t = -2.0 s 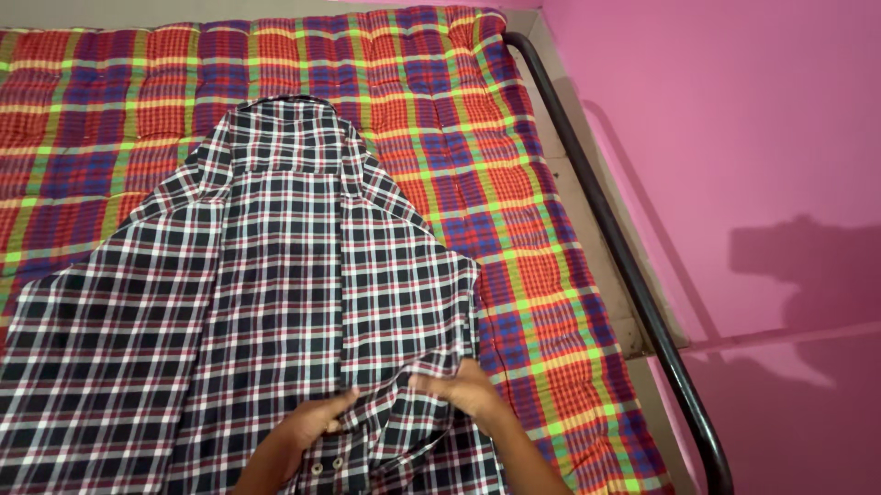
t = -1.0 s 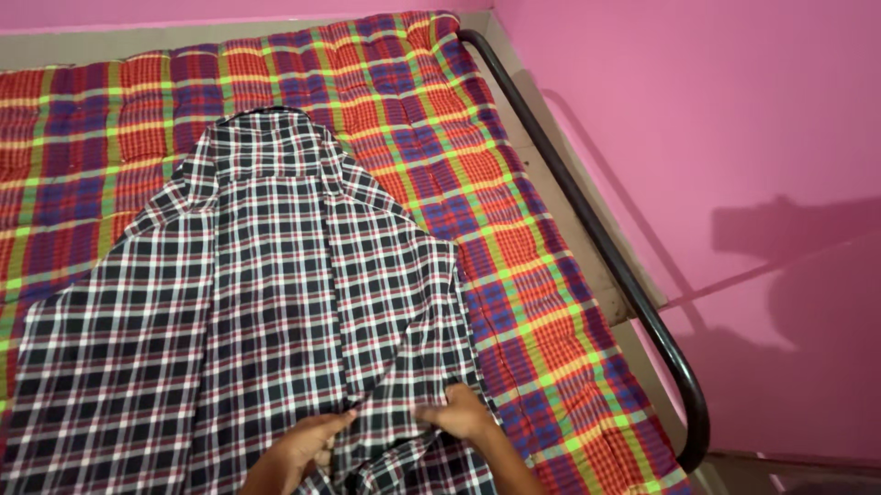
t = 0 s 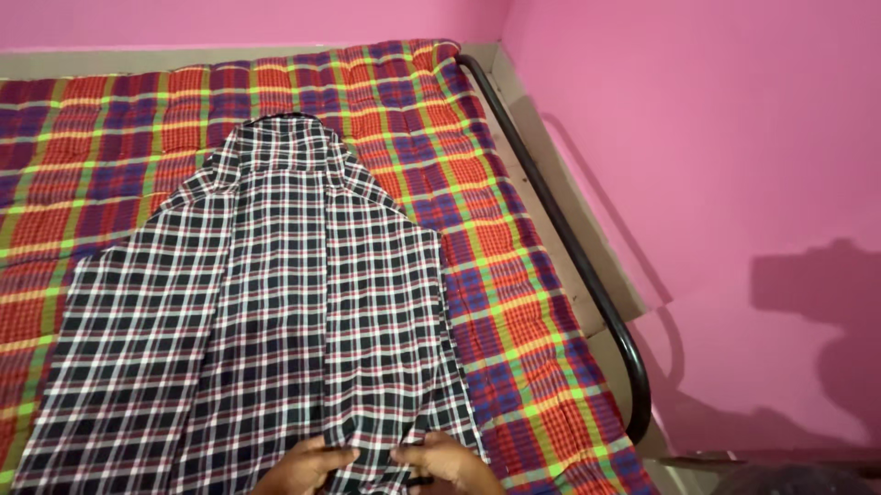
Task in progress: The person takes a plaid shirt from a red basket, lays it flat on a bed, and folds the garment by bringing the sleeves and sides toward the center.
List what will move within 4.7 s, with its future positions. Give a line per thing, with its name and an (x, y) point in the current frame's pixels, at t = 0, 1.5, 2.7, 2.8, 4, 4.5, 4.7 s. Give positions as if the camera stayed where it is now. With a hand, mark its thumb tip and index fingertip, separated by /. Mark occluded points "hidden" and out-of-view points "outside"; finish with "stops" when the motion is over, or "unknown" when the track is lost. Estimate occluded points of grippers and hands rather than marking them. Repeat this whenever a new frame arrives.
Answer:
black and white plaid shirt: (264, 323) (251, 319) (250, 322) (253, 321) (262, 317) (268, 311) (270, 293)
left hand: (351, 441)/(344, 452) (352, 478)/(345, 455) (352, 469)/(345, 471) (351, 461)/(347, 468) (349, 441)/(341, 437) (349, 383)/(343, 397) (351, 356)/(350, 363)
right hand: (394, 455)/(415, 452) (438, 442)/(441, 441) (441, 437)/(450, 431) (437, 429)/(455, 427) (440, 409)/(450, 421) (434, 367)/(438, 361) (434, 333)/(432, 337)

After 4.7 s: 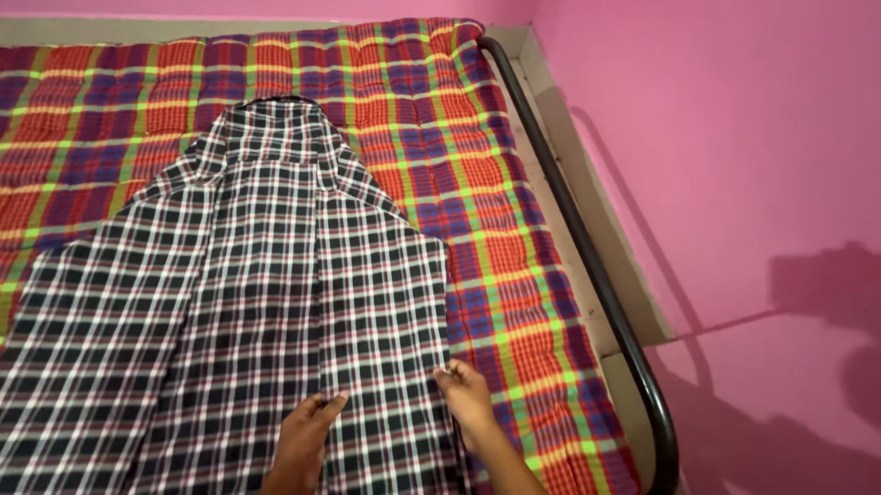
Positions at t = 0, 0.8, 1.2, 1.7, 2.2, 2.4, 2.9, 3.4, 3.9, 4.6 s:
black and white plaid shirt: (256, 323) (277, 277) (293, 270) (297, 271) (299, 272) (300, 268) (300, 272) (293, 271) (279, 268) (249, 338)
left hand: (343, 394)/(343, 398) (348, 245)/(346, 253) (365, 201)/(366, 196) (374, 202)/(370, 205) (374, 196)/(358, 192) (377, 190)/(355, 178) (397, 204)/(380, 185) (423, 230)/(424, 205) (395, 300)/(379, 266) (361, 470)/(311, 467)
right hand: (435, 372)/(433, 374) (441, 254)/(440, 257) (454, 241)/(451, 249) (465, 237)/(461, 242) (464, 243)/(462, 244) (464, 242)/(461, 243) (465, 242)/(460, 245) (466, 241)/(461, 246) (454, 282)/(459, 276) (428, 489)/(455, 468)

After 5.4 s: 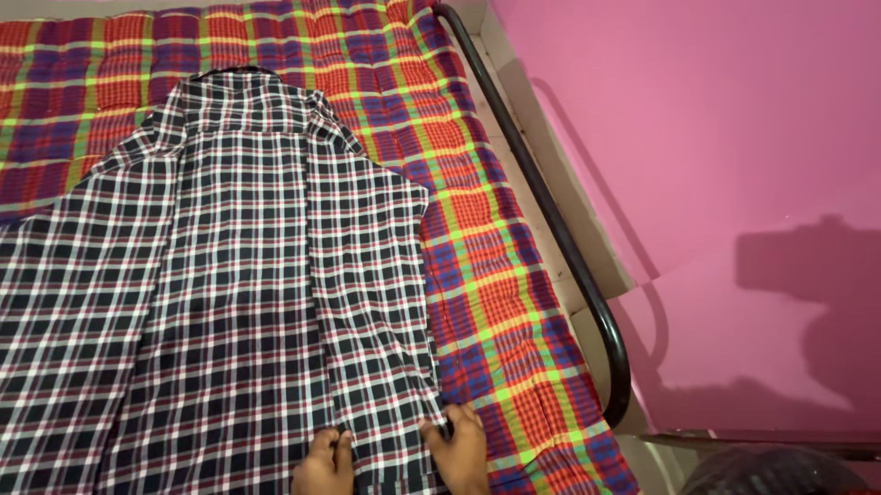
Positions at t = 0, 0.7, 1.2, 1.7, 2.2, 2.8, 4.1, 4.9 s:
black and white plaid shirt: (227, 296) (226, 309) (225, 305) (238, 312) (237, 309) (215, 327) (232, 324) (223, 318)
left hand: (348, 436)/(337, 440) (332, 460)/(315, 456) (336, 451)/(324, 450) (348, 461)/(344, 474) (351, 459)/(346, 467) (162, 460)/(159, 462) outside outside
right hand: (428, 415)/(443, 417) (414, 450)/(433, 450) (433, 384)/(439, 390) (392, 418)/(404, 372) (381, 431)/(398, 369) (362, 421)/(369, 415) outside outside

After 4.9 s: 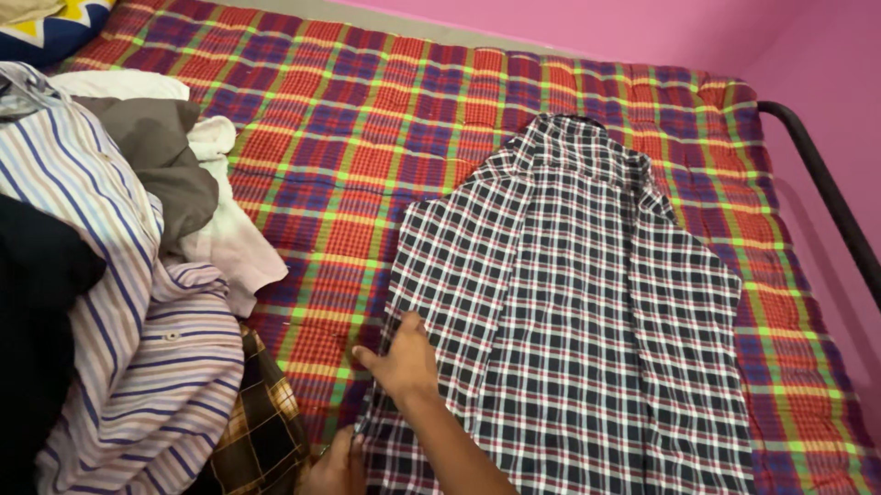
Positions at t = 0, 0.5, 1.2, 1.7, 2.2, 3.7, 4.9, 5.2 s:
black and white plaid shirt: (564, 333) (571, 316) (585, 335) (589, 329) (598, 320) (582, 293) (589, 287) (568, 287)
left hand: (359, 436)/(352, 428) (412, 431)/(413, 405) (537, 466)/(538, 424) outside/(575, 457) (523, 368)/(515, 334) (518, 358)/(503, 282) (668, 331)/(659, 319) (637, 327)/(613, 317)
right hand: (359, 351)/(409, 318) (422, 334)/(423, 314) (543, 351)/(540, 322) (576, 381)/(578, 348) (558, 336)/(565, 298) (584, 265)/(594, 254) (691, 362)/(721, 320) (641, 336)/(625, 319)

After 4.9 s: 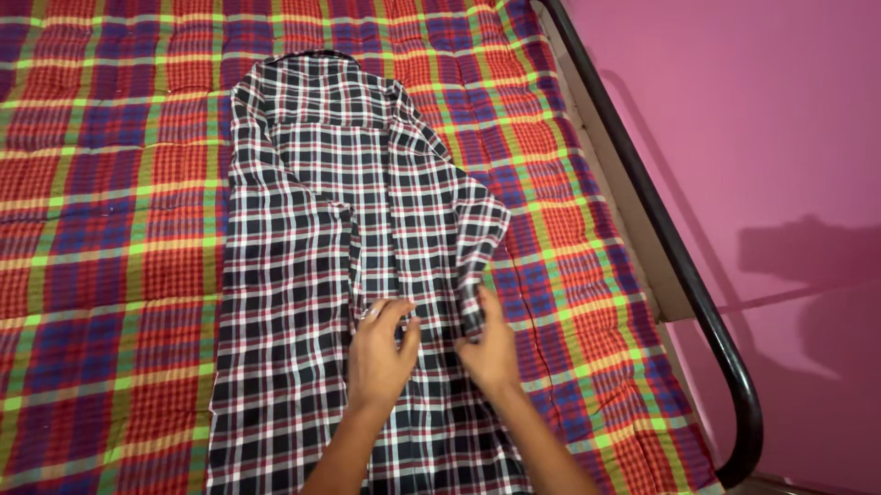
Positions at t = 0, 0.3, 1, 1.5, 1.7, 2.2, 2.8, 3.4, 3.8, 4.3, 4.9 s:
black and white plaid shirt: (355, 282) (329, 290) (325, 278) (325, 267) (323, 264) (328, 264) (328, 264) (320, 293) (323, 329) (320, 333) (315, 350)
left hand: (415, 320)/(409, 306) (403, 317)/(386, 310) (393, 296)/(366, 269) (323, 264)/(321, 256) (327, 257)/(317, 257) (326, 241)/(322, 244) (330, 248)/(323, 240) (351, 370)/(335, 356) (362, 475)/(359, 461) outside outside/(332, 493)
right hand: (463, 339)/(484, 283) (390, 334)/(386, 313) (401, 385)/(409, 310) (403, 390)/(409, 301) (401, 391)/(408, 301) (401, 390)/(408, 301) (408, 394)/(415, 306) (396, 401)/(430, 310) (394, 481)/(456, 393) (437, 481)/(440, 461) outside

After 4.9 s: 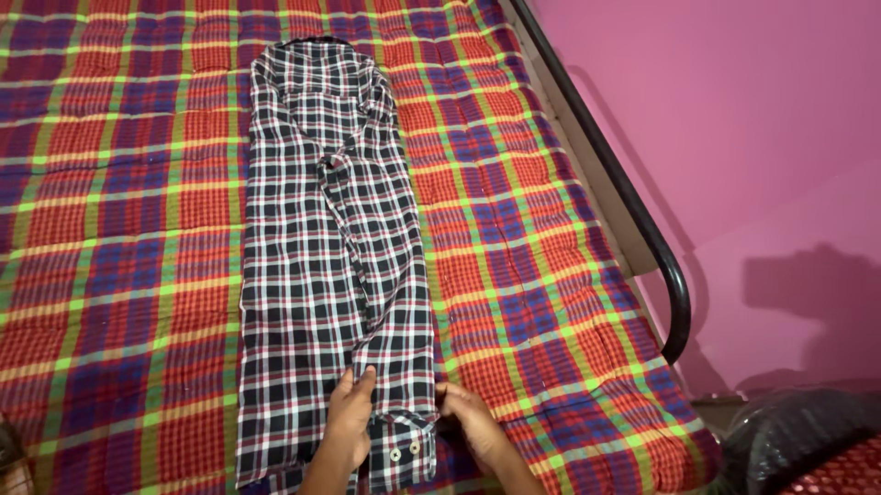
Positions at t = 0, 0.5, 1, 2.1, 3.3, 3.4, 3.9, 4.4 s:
black and white plaid shirt: (333, 250) (336, 245) (331, 244) (337, 231) (340, 227) (341, 230) (336, 226) (343, 222)
left hand: (373, 367)/(345, 376) (365, 349)/(336, 346) (363, 361)/(332, 358) (363, 365)/(358, 357) (243, 350)/(234, 349) (238, 353)/(232, 352) (249, 335)/(248, 345) (266, 313)/(249, 342)
right hand: (441, 400)/(430, 390) (440, 418)/(443, 416) (444, 422)/(433, 422) (392, 359)/(408, 322) (322, 301)/(340, 305) (312, 297)/(336, 301) (324, 283)/(373, 245) (336, 263)/(368, 271)

